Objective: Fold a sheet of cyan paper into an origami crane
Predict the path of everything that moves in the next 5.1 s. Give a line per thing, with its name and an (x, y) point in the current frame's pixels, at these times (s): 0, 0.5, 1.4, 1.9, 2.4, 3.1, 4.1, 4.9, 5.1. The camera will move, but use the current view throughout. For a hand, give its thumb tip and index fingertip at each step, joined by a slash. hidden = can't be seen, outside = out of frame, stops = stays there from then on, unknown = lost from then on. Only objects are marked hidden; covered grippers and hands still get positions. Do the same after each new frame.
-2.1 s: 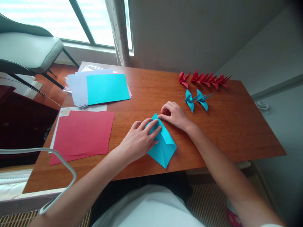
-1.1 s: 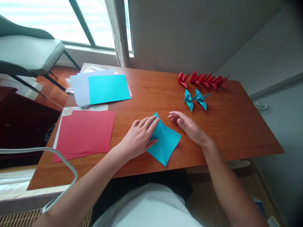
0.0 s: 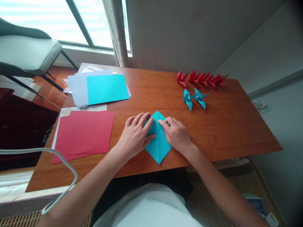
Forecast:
left hand: (154, 134)/(154, 119) (146, 126)/(145, 125) (152, 139)/(157, 126) (152, 144)/(157, 129) stops
right hand: (163, 127)/(158, 121) (158, 132)/(155, 123) (160, 126)/(158, 114) (160, 126)/(158, 116) (160, 126)/(158, 117) (160, 127)/(158, 116) (159, 124)/(159, 114) (155, 119)/(161, 108) (154, 119)/(161, 106)

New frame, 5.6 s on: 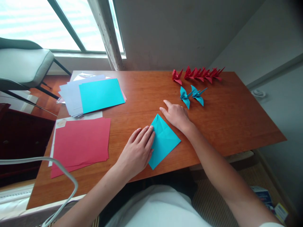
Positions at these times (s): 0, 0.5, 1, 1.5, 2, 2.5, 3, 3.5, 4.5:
cyan paper folded into a square: (157, 140) (157, 140) (157, 140) (157, 140) (157, 140) (158, 140) (156, 141) (150, 150) (155, 143)
left hand: (153, 148)/(156, 134) (153, 148)/(156, 134) (153, 148)/(156, 134) (153, 149)/(157, 135) (153, 148)/(158, 135) (153, 148)/(158, 135) (144, 138)/(148, 126) (138, 132)/(137, 116) (147, 138)/(149, 131)
right hand: (161, 109)/(164, 101) (151, 122)/(160, 106) (159, 110)/(162, 101) (153, 119)/(161, 104) (148, 125)/(158, 108) (158, 112)/(160, 103) (162, 109)/(162, 105) (155, 132)/(153, 128) (166, 133)/(168, 133)

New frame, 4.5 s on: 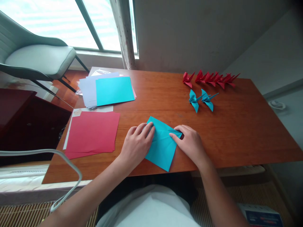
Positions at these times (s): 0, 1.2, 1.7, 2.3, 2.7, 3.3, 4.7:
left hand: (152, 136)/(154, 129) (152, 135)/(152, 122) (152, 135)/(152, 122) (152, 134)/(153, 122) (152, 134)/(153, 123) (152, 134)/(151, 118) (154, 138)/(156, 126)
right hand: (171, 133)/(173, 133) (170, 145)/(160, 137) (168, 147)/(158, 142) (167, 148)/(157, 146) (167, 148)/(157, 145) (170, 145)/(161, 138) (166, 147)/(158, 144)

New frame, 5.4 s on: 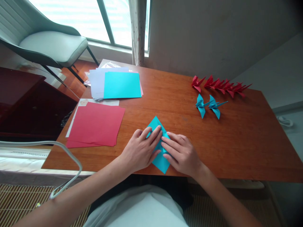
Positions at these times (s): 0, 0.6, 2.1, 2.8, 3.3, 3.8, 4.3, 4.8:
right hand: (167, 153)/(160, 144) (159, 117)/(160, 119) (161, 121)/(162, 121) (164, 130)/(166, 125) (161, 124)/(164, 122) (155, 112)/(160, 113) (166, 130)/(169, 126) (157, 117)/(163, 117)

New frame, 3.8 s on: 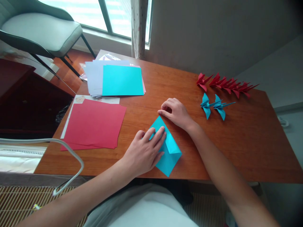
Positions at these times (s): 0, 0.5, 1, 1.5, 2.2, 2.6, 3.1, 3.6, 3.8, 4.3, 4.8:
left hand: (164, 152)/(166, 134) (163, 151)/(167, 134) (164, 151)/(166, 135) (164, 151)/(166, 134) (164, 151)/(166, 134) (163, 151)/(166, 133) (155, 139)/(153, 123) (153, 134)/(152, 122) (152, 133)/(152, 124) (157, 138)/(153, 127) (150, 140)/(151, 124)
right hand: (159, 111)/(163, 113) (169, 131)/(172, 127) (161, 117)/(167, 117) (163, 121)/(168, 121) (161, 116)/(168, 118) (162, 109)/(164, 111) (178, 128)/(177, 121) (165, 140)/(161, 131) (166, 141)/(163, 130) (164, 141)/(164, 129) (159, 142)/(164, 128)

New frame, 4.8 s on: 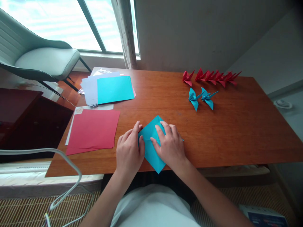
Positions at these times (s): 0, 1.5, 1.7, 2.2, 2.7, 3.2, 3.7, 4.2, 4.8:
cyan paper folded into a square: (156, 141) (157, 142) (157, 142) (157, 141) (159, 143) (161, 143) stops
left hand: (142, 136)/(141, 121) (149, 141)/(152, 124) (150, 144)/(157, 128) (147, 135)/(149, 125) (150, 142)/(156, 128) (151, 147)/(160, 133) (154, 150)/(161, 138) (158, 154)/(162, 137) (160, 156)/(162, 138)
right hand: (152, 138)/(156, 125) (158, 130)/(156, 121) (157, 128)/(157, 121) (160, 129)/(158, 120) (161, 130)/(159, 121) (161, 130)/(158, 119) (161, 130)/(158, 121) stops

